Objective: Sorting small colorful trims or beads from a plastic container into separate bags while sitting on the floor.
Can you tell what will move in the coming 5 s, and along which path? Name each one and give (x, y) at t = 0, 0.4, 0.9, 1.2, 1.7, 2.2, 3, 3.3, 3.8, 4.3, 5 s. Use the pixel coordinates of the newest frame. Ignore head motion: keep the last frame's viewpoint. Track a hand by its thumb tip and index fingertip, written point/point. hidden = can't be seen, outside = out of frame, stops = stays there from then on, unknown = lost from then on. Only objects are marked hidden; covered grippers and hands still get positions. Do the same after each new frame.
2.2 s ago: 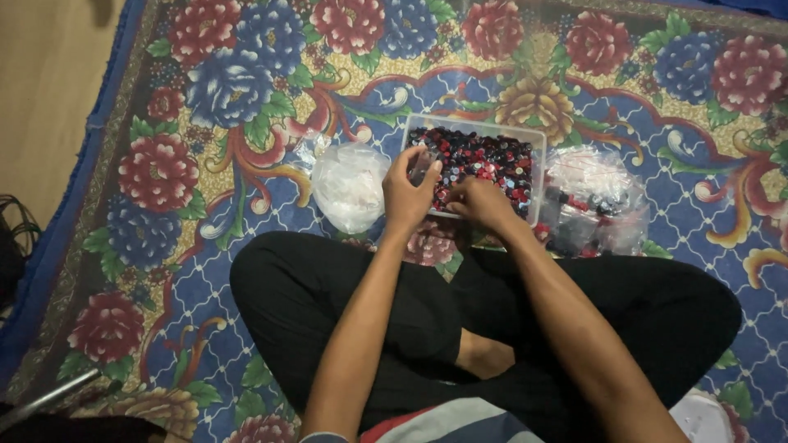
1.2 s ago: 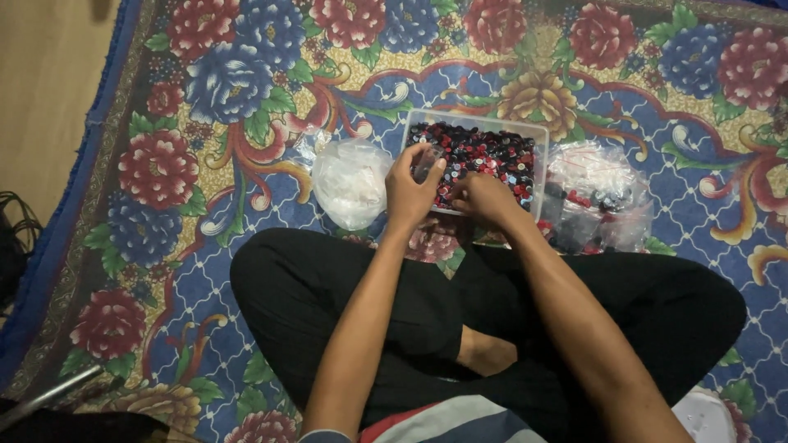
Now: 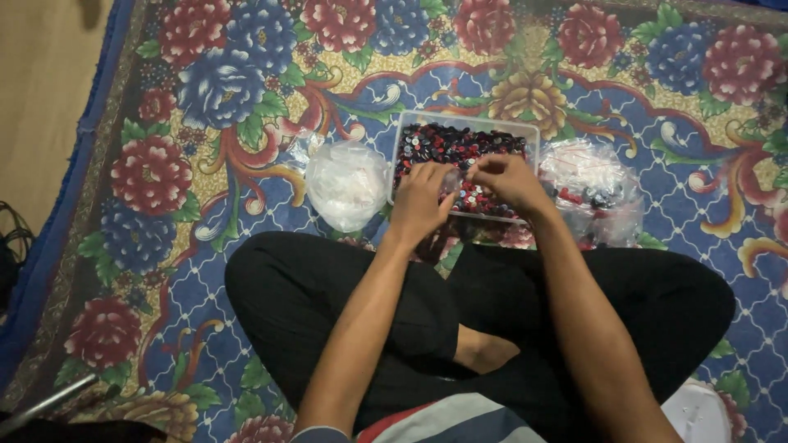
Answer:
small clear zip bag of dark buttons: (449, 185) (451, 179) (453, 177) (454, 177) (455, 178) (463, 178) (623, 169) (616, 196) stops
small clear zip bag: hidden hidden hidden hidden hidden hidden hidden hidden hidden (343, 167) (459, 190)
left hand: (453, 198)/(453, 168) (460, 193)/(455, 163) (456, 180)/(455, 167) (452, 173)/(453, 176) (450, 171)/(453, 171) (452, 169)/(452, 166) (356, 183)/(355, 179) (355, 201)/(352, 190) (357, 201)/(356, 197) (345, 163)/(349, 170) (445, 183)/(445, 191)
right hand: (473, 178)/(474, 176) (472, 177)/(470, 172) (466, 178)/(465, 167) (461, 183)/(461, 174) (467, 177)/(467, 173) (478, 173)/(477, 171) (638, 152)/(634, 151) (639, 171)/(632, 166) (654, 164)/(647, 152) (611, 137)/(611, 127) (473, 175)/(467, 168)

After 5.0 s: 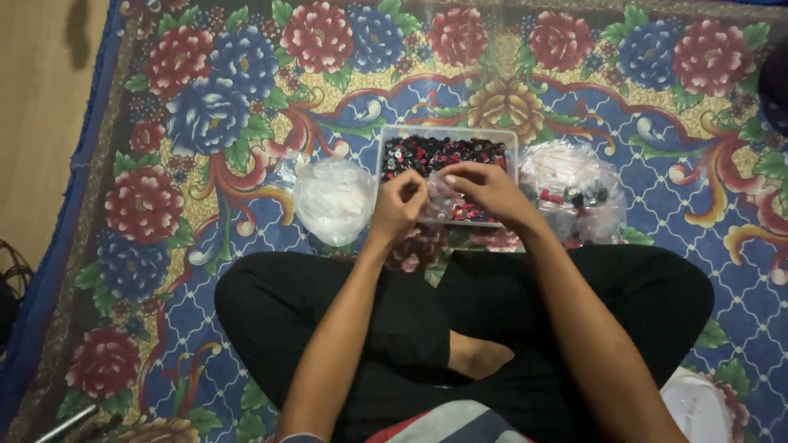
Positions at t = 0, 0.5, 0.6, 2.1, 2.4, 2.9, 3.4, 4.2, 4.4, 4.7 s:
small clear zip bag: (438, 197) (446, 191) (446, 192) (446, 200) (447, 208) (447, 204) (454, 202) (408, 179) (406, 182) (413, 185)
left hand: (424, 192)/(425, 199) (437, 194)/(440, 171) (444, 196)/(445, 179) (445, 208)/(441, 198) (452, 225)/(458, 176) (454, 222)/(453, 188) (446, 221)/(455, 187) (423, 189)/(408, 164) (422, 191)/(405, 165) (426, 195)/(410, 168)
right hand: (450, 182)/(444, 176) (456, 184)/(458, 177) (455, 185)/(457, 176) (457, 203)/(455, 190) (453, 206)/(448, 195) (459, 208)/(452, 200) (456, 209)/(453, 192) (463, 180)/(463, 172) (452, 176)/(453, 167) (443, 174)/(442, 164)

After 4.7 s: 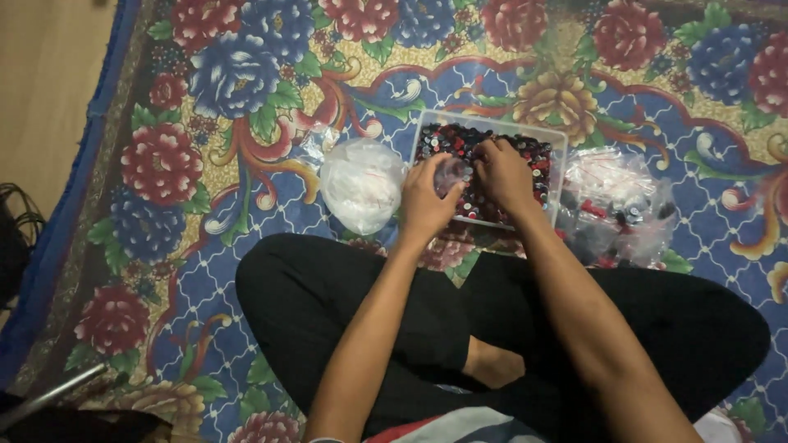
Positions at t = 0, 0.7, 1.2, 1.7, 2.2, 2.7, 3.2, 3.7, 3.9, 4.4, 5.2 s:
small clear zip bag: (451, 176) (458, 180) (461, 187) (451, 176) (454, 177) (469, 183) (469, 181) (451, 172) (452, 172) (458, 180) (460, 180)
left hand: (463, 188)/(450, 157) (466, 193)/(460, 161) (468, 202)/(467, 171) (467, 187)/(453, 160) (468, 189)/(455, 160) (468, 198)/(474, 164) (471, 194)/(473, 162) (471, 176)/(455, 151) (471, 178)/(456, 154) (471, 190)/(462, 162) (467, 192)/(461, 160)
right hand: (480, 166)/(480, 155) (493, 171)/(490, 163) (499, 186)/(497, 180) (479, 192)/(484, 184) (486, 188)/(489, 183) (489, 181)/(490, 175) (487, 179)/(488, 171) (482, 193)/(488, 187) (483, 194)/(486, 188) (494, 180)/(494, 177) (482, 176)/(481, 173)

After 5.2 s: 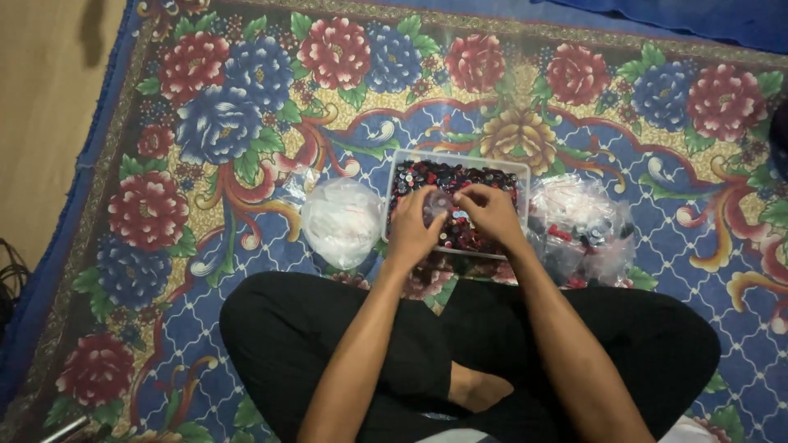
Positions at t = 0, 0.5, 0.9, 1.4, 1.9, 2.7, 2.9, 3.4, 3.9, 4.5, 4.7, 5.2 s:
small clear zip bag: (437, 207) (431, 202) (434, 205) (444, 210) (443, 204) (416, 192) (419, 194) (441, 205) (439, 206) (425, 204) (426, 204) (431, 208)
left hand: (444, 218)/(437, 189) (442, 213)/(427, 186) (443, 217)/(430, 188) (445, 226)/(447, 193) (449, 218)/(444, 187) (435, 197)/(418, 176) (437, 201)/(421, 179) (447, 218)/(445, 187) (445, 218)/(442, 188) (442, 212)/(427, 186) stops
right hand: (458, 202)/(457, 200) (456, 230)/(453, 218) (462, 214)/(461, 209) (455, 212)/(453, 205) (464, 191)/(462, 187) (445, 231)/(448, 225) (449, 223)/(451, 219) (456, 204)/(458, 197) (457, 198)/(457, 193) (446, 232)/(448, 225) (446, 231)/(449, 224) (456, 209)/(458, 202)

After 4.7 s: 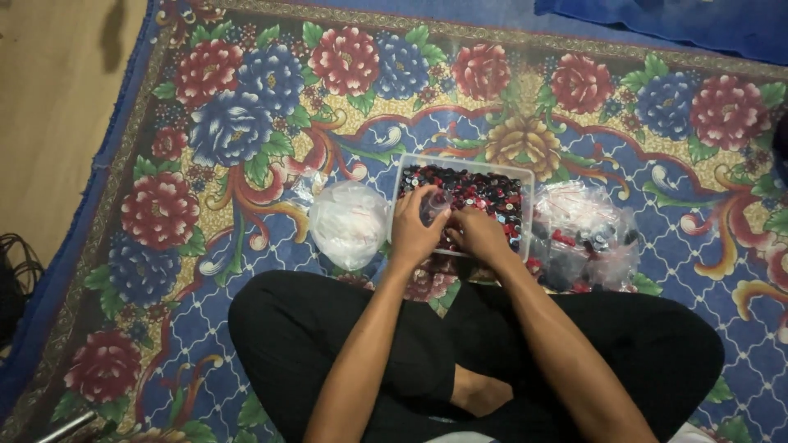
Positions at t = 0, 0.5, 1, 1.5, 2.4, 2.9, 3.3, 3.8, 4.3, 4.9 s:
right hand: (452, 234)/(455, 228) (463, 212)/(464, 205) (455, 212)/(454, 201) (454, 210)/(452, 201) (463, 227)/(453, 213) (463, 216)/(461, 210) (458, 215)/(456, 206) (459, 211)/(457, 205) (454, 220)/(453, 213) (455, 225)/(454, 221)

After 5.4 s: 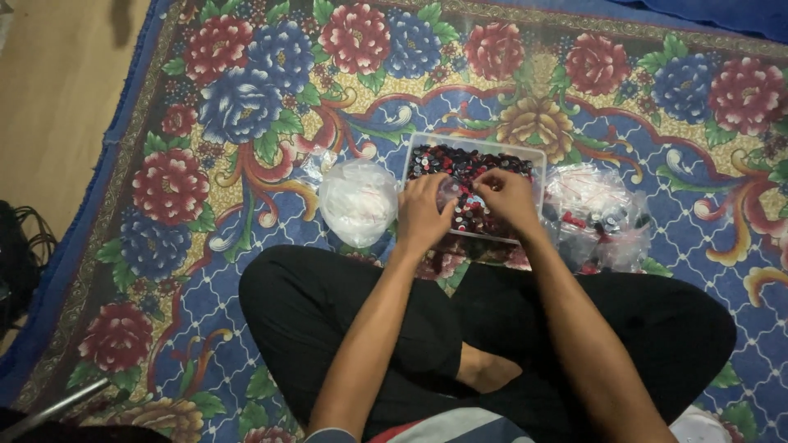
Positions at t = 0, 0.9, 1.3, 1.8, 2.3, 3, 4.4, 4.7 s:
right hand: (477, 192)/(476, 185) (470, 210)/(469, 206) (468, 221)/(462, 214) (472, 212)/(470, 210) (480, 197)/(479, 190) (475, 194)/(475, 188) (469, 198)/(467, 189) (468, 203)/(464, 191)

